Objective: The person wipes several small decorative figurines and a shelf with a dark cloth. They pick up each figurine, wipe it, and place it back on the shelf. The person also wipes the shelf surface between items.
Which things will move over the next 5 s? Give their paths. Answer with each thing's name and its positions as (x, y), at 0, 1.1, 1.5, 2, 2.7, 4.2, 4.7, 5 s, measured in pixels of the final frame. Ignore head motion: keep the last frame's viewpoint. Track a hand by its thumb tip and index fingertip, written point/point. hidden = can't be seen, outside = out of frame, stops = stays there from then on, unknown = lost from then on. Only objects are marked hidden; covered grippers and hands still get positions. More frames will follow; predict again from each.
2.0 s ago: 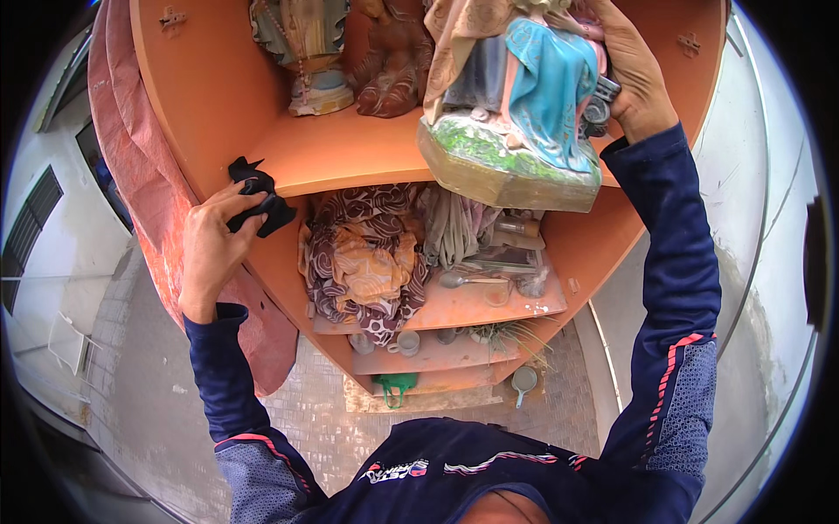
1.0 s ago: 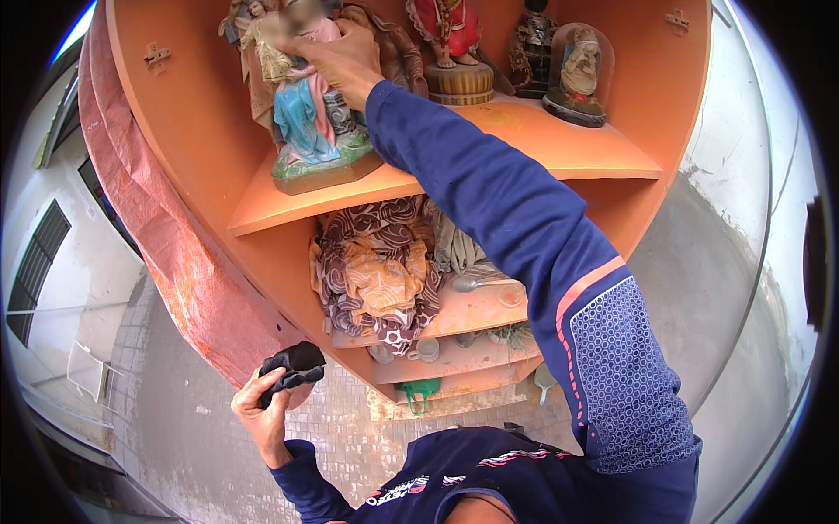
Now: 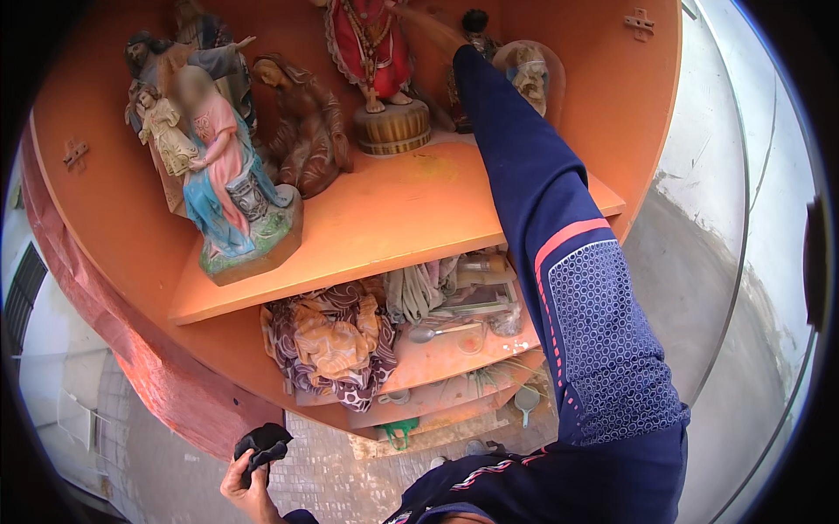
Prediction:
black cloth: (265, 445) (277, 481) (280, 470) (280, 458) (279, 447) (290, 466) stops
dark wooden crucifix: hidden hidden hidden (430, 99) (435, 73) (430, 67) (427, 63) (443, 49)
left hand: (260, 463)/(252, 451) (281, 499)/(271, 485) (281, 490)/(273, 478) (279, 478)/(270, 466) (273, 460)/(264, 451) (288, 481)/(279, 470) stops
right hand: (388, 10)/(411, 15) (364, 13)/(376, 19) (405, 22)/(409, 42) (407, 76)/(406, 76) (430, 78)/(429, 73) (418, 73)/(432, 67) (416, 73)/(432, 68) (429, 62)/(441, 72)

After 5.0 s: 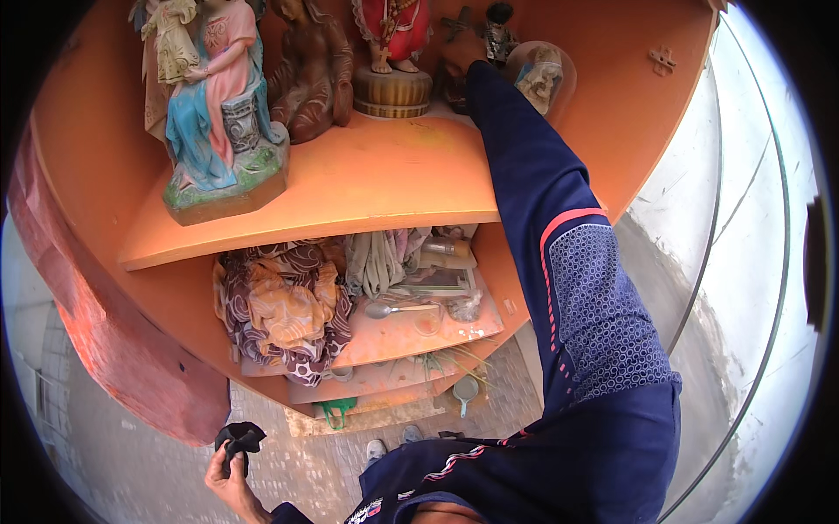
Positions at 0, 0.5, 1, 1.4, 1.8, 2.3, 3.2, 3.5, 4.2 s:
black cloth: (240, 440) (243, 428) (243, 425) (235, 432) (245, 433) (248, 454) (228, 422) (226, 416) (236, 395)
red-robed child statue on round wooden base: (391, 29) (391, 29) (391, 29) (391, 29) (388, 25) (403, 10) (447, 9) (475, 15) (515, 44)
dark wooden crucifix: (456, 31) (444, 53) (441, 53) hidden hidden hidden hidden hidden (443, 55)
left hand: (236, 456)/(227, 443) (240, 443)/(232, 432) (240, 440)/(231, 428) (232, 449)/(222, 437) (242, 447)/(234, 437) (247, 468)/(240, 456) (227, 439)/(220, 422) (226, 433)/(224, 415) (229, 409)/(224, 394)
right hand: (438, 40)/(446, 53) (440, 47)/(440, 56) (439, 36)/(447, 42) outside outside outside outside outside outside

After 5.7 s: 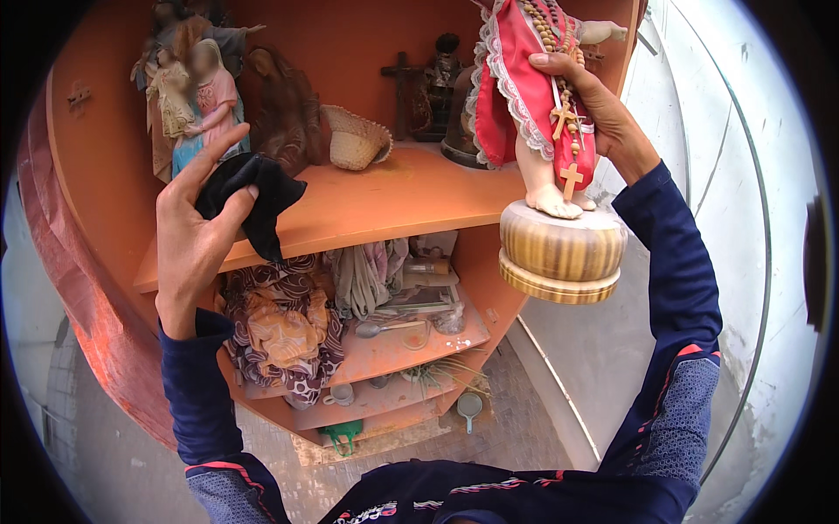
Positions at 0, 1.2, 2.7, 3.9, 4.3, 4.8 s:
black cloth: (257, 196) (510, 290) (631, 389) (368, 143) (335, 125) (346, 130)
red-robed child statue on round wooden base: (535, 105) (596, 382) (579, 441) (588, 438) (586, 444) (582, 436)
small straw hat: (357, 139) (614, 256) (637, 411) (634, 402) (635, 412) (631, 400)
left hand: (250, 187)/(246, 126) (534, 220)/(553, 256) (648, 378)/(638, 368) (375, 149)/(360, 149) (338, 135)/(328, 144) (346, 126)/(345, 115)
right hand: (539, 61)/(514, 68) (582, 395)/(629, 365) (564, 449)/(593, 419) (581, 437)/(611, 424) (580, 440)/(609, 433) (575, 432)/(604, 424)

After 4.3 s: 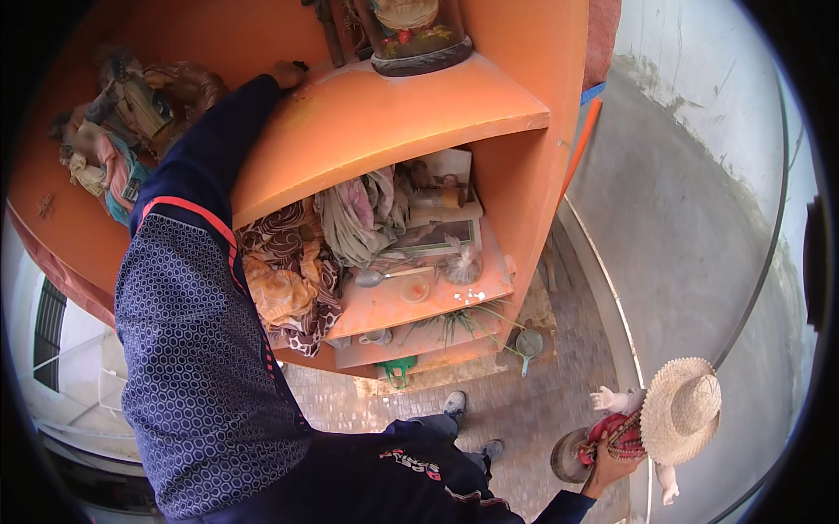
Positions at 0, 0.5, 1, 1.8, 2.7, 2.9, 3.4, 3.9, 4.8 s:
black cloth: (299, 67) (312, 67) (303, 78) (292, 148) (311, 99) (323, 77) (318, 80) (270, 123) (271, 191)
red-robed child statue on round wooden base: (613, 439) (610, 431) (607, 428) (627, 459) (619, 458) (608, 460) (606, 457) (597, 443) (598, 454)
small straw hat: (683, 410) (681, 396) (678, 394) (699, 427) (690, 427) (678, 435) (677, 437) (664, 403) (671, 408)
left hand: (305, 76)/(299, 88) (308, 64)/(308, 53) (303, 80)/(305, 75) (250, 184)/(267, 168) (312, 90)/(317, 85) (318, 66)/(320, 68) (319, 72)/(318, 75) (252, 127)/(266, 117) (261, 173)/(260, 155)
right hand: (608, 432)/(644, 432) (604, 423)/(641, 421) (598, 422)/(633, 418) (619, 452)/(657, 448) (609, 453)/(651, 446) (597, 455)/(640, 450) (596, 448)/(631, 447) (591, 442)/(633, 428) (582, 456)/(632, 436)

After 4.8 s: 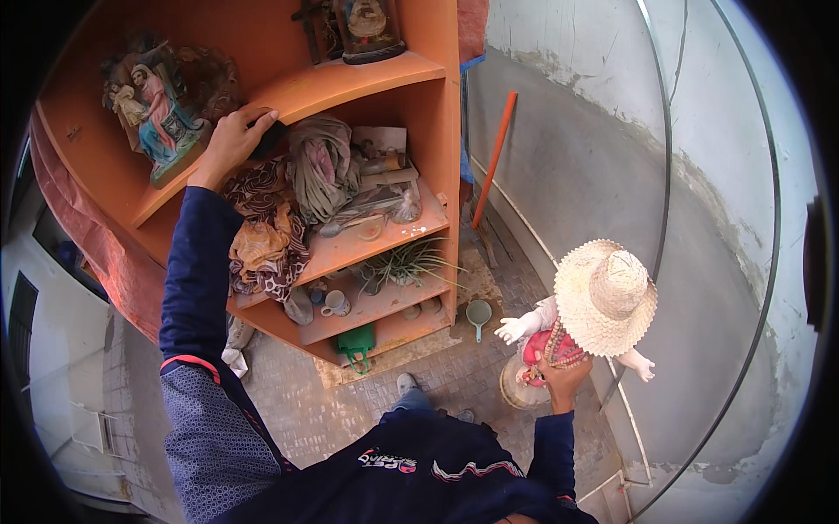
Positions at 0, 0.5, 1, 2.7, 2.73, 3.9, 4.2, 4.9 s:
Holy Family statue with green base: (153, 115) (153, 115) (153, 115) (161, 128) (162, 127) (264, 55) (288, 42) (278, 47)
black cloth: (270, 135) (228, 158) (197, 193) hidden hidden (147, 184) stops
red-robed child statue on round wooden base: (551, 351) (550, 323) (549, 237) (514, 134) (513, 134) (526, 139) (534, 143) (545, 153)
small straw hat: (607, 295) (619, 263) (672, 110) (586, 6) (586, 7) (596, 14) (607, 25) (616, 50)
left hand: (270, 116)/(267, 110) (227, 143)/(223, 135) (188, 182)/(190, 172) (141, 128)/(148, 122) (140, 128)/(147, 122) (253, 38)/(235, 41) (276, 30)/(242, 46) (289, 72)/(234, 75)
right hand: (536, 354)/(578, 329) (527, 329)/(580, 310) (537, 246)/(588, 207) (510, 134)/(545, 108) (510, 135)/(543, 109) (519, 138)/(555, 113) (526, 144)/(563, 115) (535, 156)/(569, 130)

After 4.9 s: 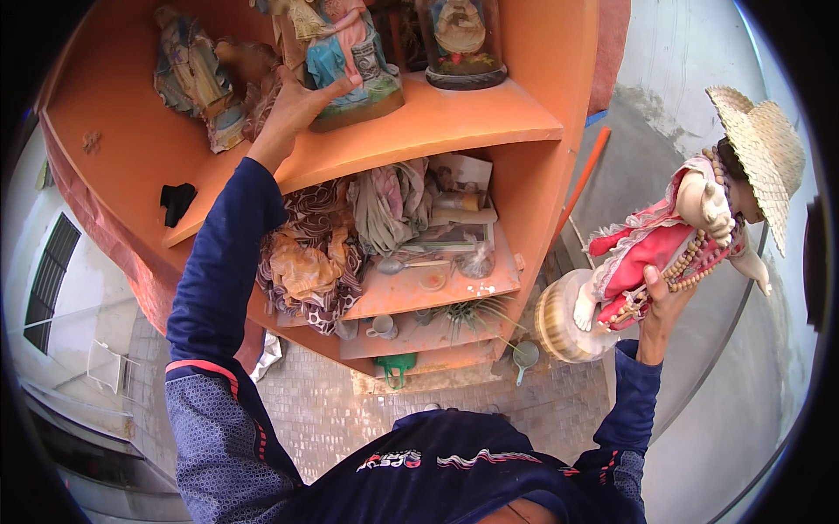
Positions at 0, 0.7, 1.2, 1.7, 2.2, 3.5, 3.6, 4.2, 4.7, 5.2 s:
Holy Family statue with green base: (341, 50) (333, 46) (327, 47) (336, 54) (321, 38) stops
red-robed child statue on round wooden base: (655, 258) (644, 267) (651, 275) (660, 257) (652, 227) (451, 41) (437, 22) outside outside (304, 20)
small straw hat: (763, 157) (750, 176) (756, 192) (770, 159) hidden hidden hidden hidden hidden hidden
dark wooden crucifix: (393, 29) (393, 29) (393, 29) (393, 29) (394, 29) (213, 93) (198, 113) (175, 157) (167, 178) (160, 200)
left hand: (355, 85)/(285, 76) (349, 79)/(300, 52) (336, 76)/(295, 53) (343, 72)/(302, 49) (383, 32)/(373, 34) (212, 86)/(214, 70) (193, 101)/(198, 86) (171, 165)/(179, 138) (163, 183)/(171, 159) (160, 211)/(163, 183)
right hand: (647, 266)/(686, 231) (633, 284)/(673, 254) (645, 288)/(664, 271) (657, 271)/(685, 237) (640, 243)/(686, 186) (420, 28)/(458, 5) (402, 6)/outside outside outside outside

